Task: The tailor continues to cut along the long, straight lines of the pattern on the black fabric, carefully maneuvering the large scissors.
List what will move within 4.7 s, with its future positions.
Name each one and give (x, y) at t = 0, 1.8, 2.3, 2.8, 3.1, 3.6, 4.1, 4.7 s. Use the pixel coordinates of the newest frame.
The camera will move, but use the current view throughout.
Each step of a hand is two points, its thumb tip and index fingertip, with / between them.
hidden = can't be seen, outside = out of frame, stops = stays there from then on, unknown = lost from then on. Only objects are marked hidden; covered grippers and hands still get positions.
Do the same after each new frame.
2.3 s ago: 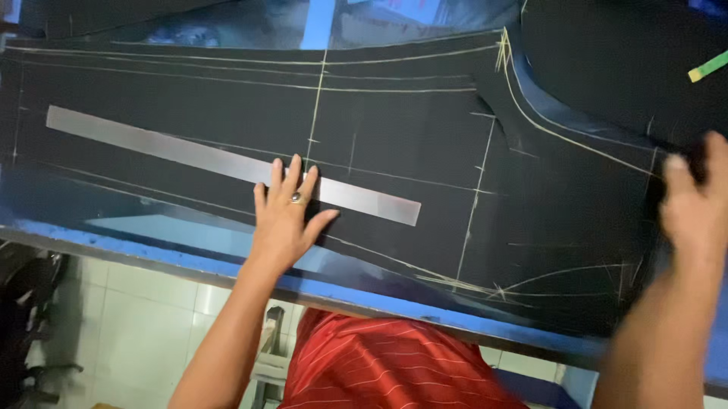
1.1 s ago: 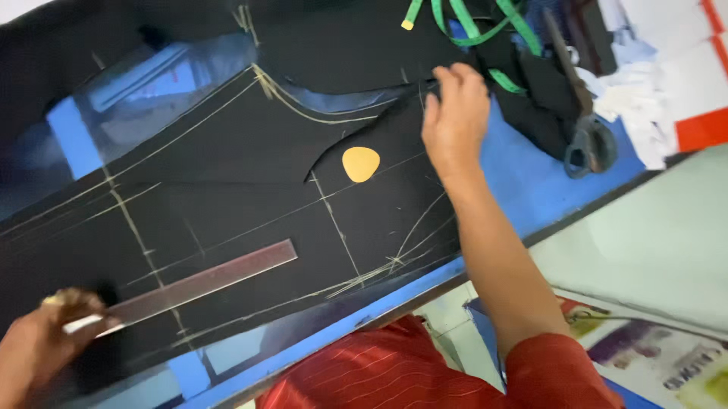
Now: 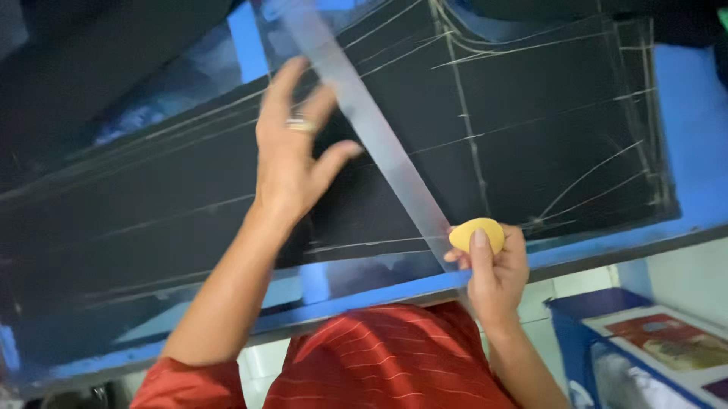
long clear plastic ruler: (392, 165) (375, 251) (309, 260) (309, 265) (316, 268) (318, 278) (485, 283) (467, 80)
yellow tailor's chalk: (477, 235) (607, 220) (440, 218) (338, 216) (334, 227) (354, 334) outside (632, 208)
black fabric trouser panel with chalk grid lines: (353, 182) (433, 220) (304, 205) (171, 190) (181, 185) (161, 219) (154, 173) hidden
left hand: (360, 150)/(343, 93) (373, 296)/(382, 224) (312, 263)/(286, 232) (301, 262)/(288, 239) (305, 260)/(289, 237) (324, 306)/(299, 264) (78, 173)/(99, 164) (522, 121)/(499, 103)
right hand: (477, 235)/(474, 234) (616, 222)/(622, 237) unknown

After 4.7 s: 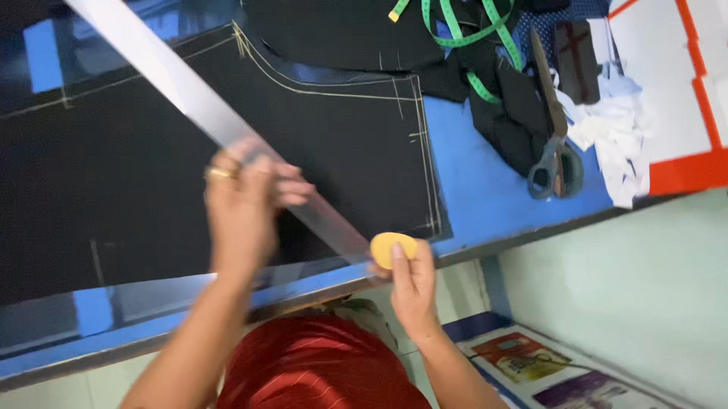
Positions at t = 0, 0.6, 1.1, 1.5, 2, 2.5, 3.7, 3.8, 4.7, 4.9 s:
long clear plastic ruler: (222, 127) (265, 242) (420, 259) (429, 268) (426, 273) (426, 288) (423, 280) (405, 277) (353, 286) (351, 288)
yellow tailor's chalk: (394, 249) (438, 64) (433, 147) (433, 148) (432, 149) (435, 145) (431, 158) (430, 160) (436, 165) (433, 168)
left hand: (267, 168)/(256, 150) (276, 270)/(250, 250) (432, 301)/(408, 284) (439, 297)/(411, 285) (438, 280)/(415, 267) (441, 280)/(418, 266) (437, 279)/(414, 267) (424, 285)/(400, 278) (366, 281)/(342, 272) (368, 282)/(344, 273)
right hand: (398, 255)/(393, 249) (443, 62)/(438, 63) (442, 150)/(420, 135) (441, 151)/(424, 139) (438, 148)/(427, 140) (439, 145)/(433, 142) (437, 162)/(448, 158) (436, 165)/(445, 161) (446, 173)/(458, 169) (444, 171)/(452, 169)

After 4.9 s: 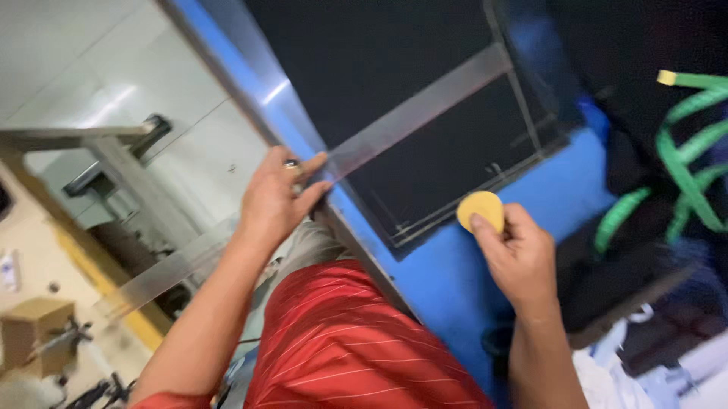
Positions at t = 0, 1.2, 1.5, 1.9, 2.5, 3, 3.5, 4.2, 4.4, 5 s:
long clear plastic ruler: (313, 176) (312, 179) (310, 179) (313, 178) (312, 180) (312, 182) (310, 179) (402, 110) (400, 88) (398, 72)
yellow tailor's chalk: (480, 212) (415, 193) (350, 231) (353, 231) (440, 160) (466, 120) (452, 130) (500, 197) (489, 199) (481, 189)
left hand: (326, 193)/(325, 163) (326, 193)/(330, 167) (323, 192)/(327, 167) (322, 192)/(326, 166) (325, 193)/(328, 165) (324, 193)/(329, 164) (325, 192)/(328, 165) (396, 80)/(373, 75) (401, 80)/(368, 84) (451, 183)/(418, 105)
right hand: (482, 225)/(488, 233) (411, 209)/(420, 204) (352, 244)/(362, 235) (354, 245)/(364, 238) (438, 174)/(450, 174) (462, 131)/(475, 138) (449, 140)/(462, 148) (495, 212)/(502, 215) (487, 213)/(493, 217) (478, 202)/(486, 201)

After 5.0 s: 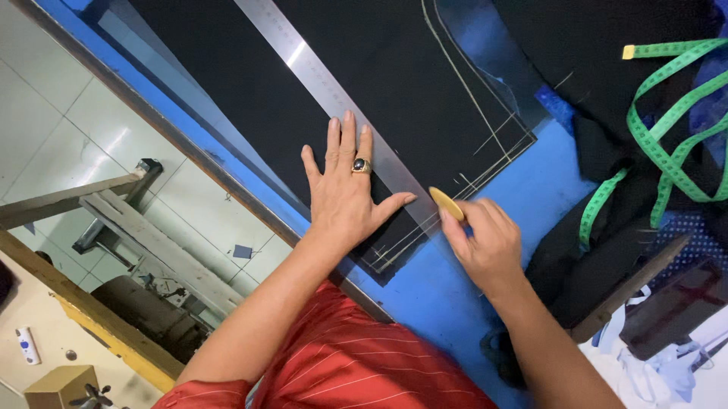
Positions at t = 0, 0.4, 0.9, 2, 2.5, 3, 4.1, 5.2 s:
long clear plastic ruler: (339, 102) (337, 104) (343, 107) (340, 113) (310, 105) hidden (289, 305) (289, 309)
yellow tailor's chalk: (446, 203) (422, 167) (481, 101) (485, 216) (488, 217) (494, 219) (483, 207) (453, 222)
black fabric trouser panel with curved chalk outline: (279, 85) (279, 85) (269, 83) (317, 138) stops
left hand: (416, 200)/(367, 130) (416, 204)/(369, 134) (413, 208)/(398, 175) (426, 195)/(451, 169) (326, 138)/(275, 98) (72, 141)/(67, 108) (351, 283)/(347, 253) (353, 281)/(349, 251)
right hand: (444, 217)/(452, 214) (419, 179)/(433, 182) (484, 110)/(492, 111) (486, 225)/(494, 231) (483, 230)/(497, 231) (497, 230)/(493, 238) (481, 215)/(485, 222) (453, 230)/(458, 235)

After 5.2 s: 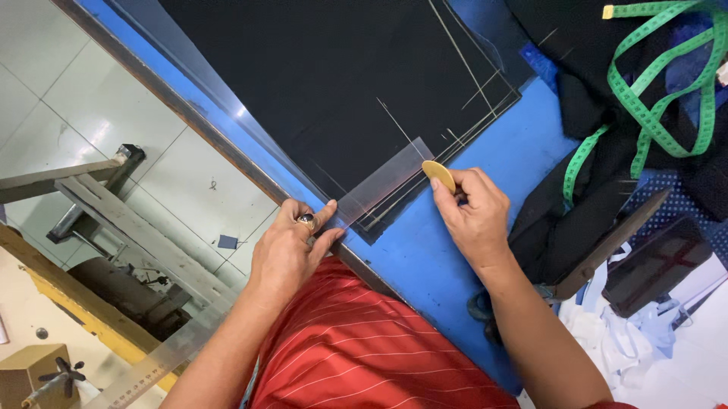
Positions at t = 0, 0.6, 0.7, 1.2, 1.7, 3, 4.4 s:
long clear plastic ruler: (273, 267) (240, 257) (234, 248) (220, 64) outside outside outside
yellow tailor's chalk: (438, 175) (423, 164) (449, 168) (465, 189) (457, 246) (386, 155) (322, 168)
left hand: (338, 240)/(334, 211) (307, 217)/(299, 187) (302, 216)/(296, 186) (344, 141)/(370, 111) outside (298, 2)/outside outside
right hand: (438, 183)/(443, 188) (431, 181)/(436, 182) (458, 184)/(465, 182) (464, 196)/(468, 191) (454, 240)/(451, 245) (378, 156)/(391, 159) (313, 169)/(307, 176)

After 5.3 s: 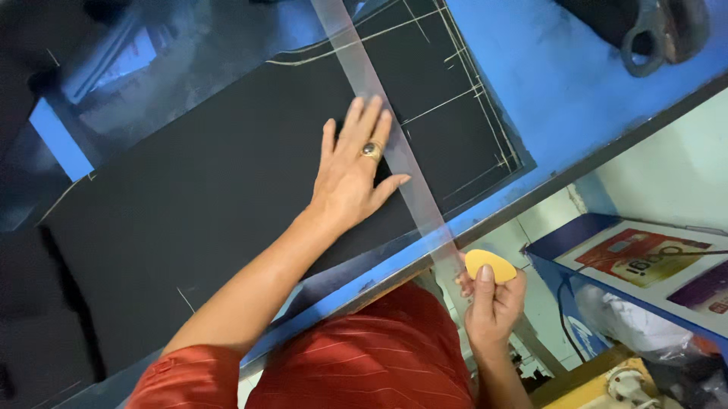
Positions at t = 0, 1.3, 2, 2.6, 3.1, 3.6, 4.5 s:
long clear plastic ruler: (396, 153) (405, 162) (408, 167) (433, 234) (405, 169) stops
yellow tailor's chalk: (489, 266) (396, 64) (489, 133) (400, 53) (540, 178) hidden hidden
black fabric trouser panel with curved chalk outline: (262, 187) (262, 187) (262, 187) (251, 172) (249, 176) (250, 184) (251, 182)
left hand: (407, 181)/(388, 120) (413, 190)/(395, 127) (413, 189)/(393, 129) (357, 205)/(391, 167) (413, 193)/(422, 112) (412, 192)/(388, 128) (414, 192)/(388, 129)
right hand: (485, 278)/(488, 275) (391, 83)/(419, 98) (492, 141)/(498, 153) (404, 56)/(425, 73) (544, 185)/(544, 162) (461, 133)/(518, 118) (499, 167)/(516, 173)

